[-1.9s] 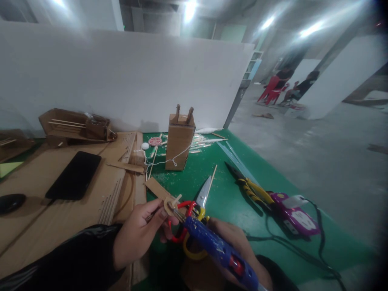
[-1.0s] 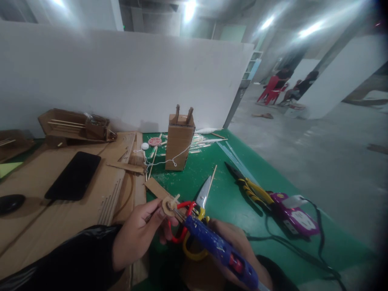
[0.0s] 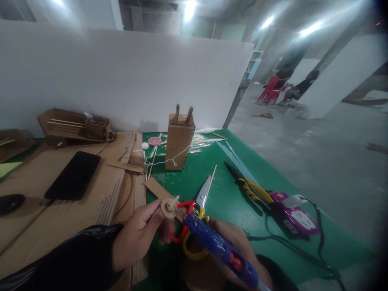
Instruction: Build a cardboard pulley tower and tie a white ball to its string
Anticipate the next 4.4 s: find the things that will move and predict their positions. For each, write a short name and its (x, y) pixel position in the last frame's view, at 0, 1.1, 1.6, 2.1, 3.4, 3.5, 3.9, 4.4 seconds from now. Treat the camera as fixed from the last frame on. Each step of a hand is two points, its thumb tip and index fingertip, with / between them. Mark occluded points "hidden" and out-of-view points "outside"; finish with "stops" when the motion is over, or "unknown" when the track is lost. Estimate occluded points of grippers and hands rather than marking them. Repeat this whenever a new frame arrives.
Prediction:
blue hot glue gun: (216, 245) (225, 240) (221, 250) (211, 247) stops
cardboard pulley wheel on wooden axle: (169, 207) (174, 220) (168, 206) stops
left hand: (167, 207)/(174, 224) (168, 206)/(167, 214) (163, 201)/(162, 205) stops
right hand: (208, 245)/(214, 250) (207, 239)/(214, 244) (206, 257)/(206, 250) (202, 246)/(206, 251) (205, 248)/(207, 251) (205, 249)/(207, 252) (205, 246)/(210, 254) (206, 246)/(211, 255)

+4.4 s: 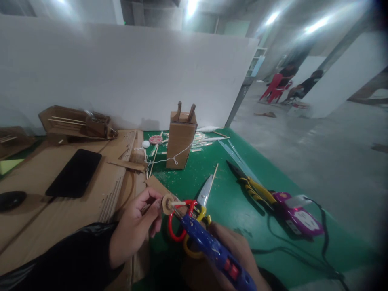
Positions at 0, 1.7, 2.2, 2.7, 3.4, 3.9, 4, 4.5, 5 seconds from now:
blue hot glue gun: (212, 248) hidden hidden (260, 153) hidden hidden hidden hidden hidden
cardboard pulley wheel on wooden axle: (168, 204) (171, 208) (168, 204) (162, 163) (186, 83) (187, 90) (185, 88) (192, 83) (183, 86)
left hand: (164, 198)/(162, 206) (167, 201)/(167, 204) (164, 196)/(164, 202) (157, 158)/(157, 162) (183, 76)/(184, 81) (183, 84)/(183, 89) (180, 82)/(180, 87) (189, 76)/(190, 81) (182, 79)/(182, 84)

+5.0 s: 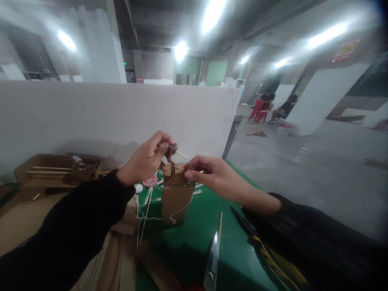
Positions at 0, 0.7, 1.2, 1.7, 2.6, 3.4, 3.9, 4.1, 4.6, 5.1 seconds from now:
cardboard pulley wheel on wooden axle: (174, 150) (176, 156) (177, 154) (169, 138) (182, 158) (183, 159) (179, 165) (179, 165) (179, 167) (176, 162)
small cardboard disc with hole: hidden hidden hidden (157, 159) (208, 156) hidden hidden hidden hidden hidden
left hand: (172, 144)/(173, 146) (177, 148)/(176, 153) (176, 145)/(177, 150) (167, 141)/(167, 138) (173, 155)/(177, 152) (170, 161)/(175, 159) (166, 176)/(168, 165) (166, 177)/(167, 167) (166, 177)/(168, 166) (169, 174)/(165, 163)
right hand: (185, 173)/(185, 172) (185, 173)/(183, 171) (184, 173)/(183, 170) (180, 170)/(181, 163) (214, 161)/(199, 152) (192, 153)/(194, 158) (188, 161)/(190, 164) (189, 162)/(191, 166) (188, 163)/(191, 166) (184, 156)/(187, 161)

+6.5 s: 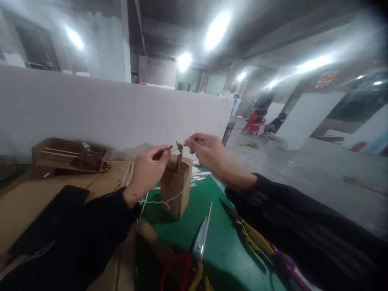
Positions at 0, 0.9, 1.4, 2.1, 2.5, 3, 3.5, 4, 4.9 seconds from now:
cardboard pulley wheel on wooden axle: (179, 147) (177, 151) (178, 151) (177, 150) (176, 151) (174, 149) (172, 149) (172, 147) (169, 146)
right hand: (186, 140)/(186, 147) (187, 147)/(182, 151) (188, 148)/(183, 153) (187, 148)/(181, 151) (186, 152)/(181, 152) (185, 146)/(178, 151) (184, 147)/(178, 150) (186, 145)/(180, 149) (178, 145)/(178, 150)

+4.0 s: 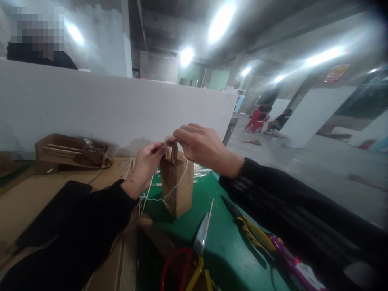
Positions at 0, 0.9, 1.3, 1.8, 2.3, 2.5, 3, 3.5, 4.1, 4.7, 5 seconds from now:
cardboard pulley wheel on wooden axle: (170, 141) (167, 141) (169, 141) (170, 142) (169, 143) (172, 145) (173, 148) (173, 149) (174, 149) stops
cardboard tower with two posts and string: (177, 185) (177, 186) (177, 185) (178, 185) (176, 184) (176, 181) (177, 179) stops
small cardboard disc with hole: hidden hidden hidden hidden hidden hidden hidden (198, 147) (194, 148) (199, 138) (195, 141)
left hand: (168, 146)/(169, 144) (165, 142)/(165, 143) (167, 144)/(166, 143) (170, 144)/(168, 143) (162, 145)/(167, 144) (165, 148)/(167, 147) (166, 149)/(168, 150) (166, 150)/(168, 151) (167, 150)/(169, 152) stops
right hand: (184, 139)/(178, 143) (176, 139)/(177, 145) (179, 139)/(176, 143) (176, 140)/(180, 146) (178, 140)/(179, 145) (181, 141)/(181, 147) (183, 153)/(185, 153) (188, 153)/(187, 147) (186, 148)/(185, 147) (198, 146)/(191, 135) (193, 149)/(188, 137)

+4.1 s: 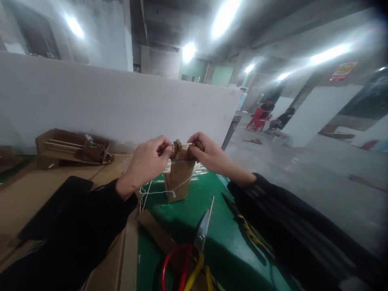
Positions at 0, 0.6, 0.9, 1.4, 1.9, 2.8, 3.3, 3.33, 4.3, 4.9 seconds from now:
cardboard pulley wheel on wooden axle: (178, 146) (181, 148) (180, 146) (182, 149) (183, 152) (180, 149) (184, 150) stops
small cardboard disc with hole: (198, 145) (204, 136) (200, 139) (200, 141) (198, 143) (200, 142) (201, 142) (201, 143) (197, 141) (196, 143)
left hand: (171, 148)/(172, 150) (173, 150)/(174, 152) (172, 149)/(173, 152) (174, 152)/(175, 153) (174, 155)/(177, 156) (172, 154)/(174, 155) (178, 154)/(177, 155) stops
right hand: (190, 146)/(189, 144) (203, 144)/(196, 132) (198, 147)/(193, 135) (197, 144)/(189, 137) (196, 149)/(181, 135) (192, 158)/(186, 121) (196, 147)/(193, 130) (197, 146)/(193, 130) (196, 145)/(186, 138) (200, 151)/(189, 134)

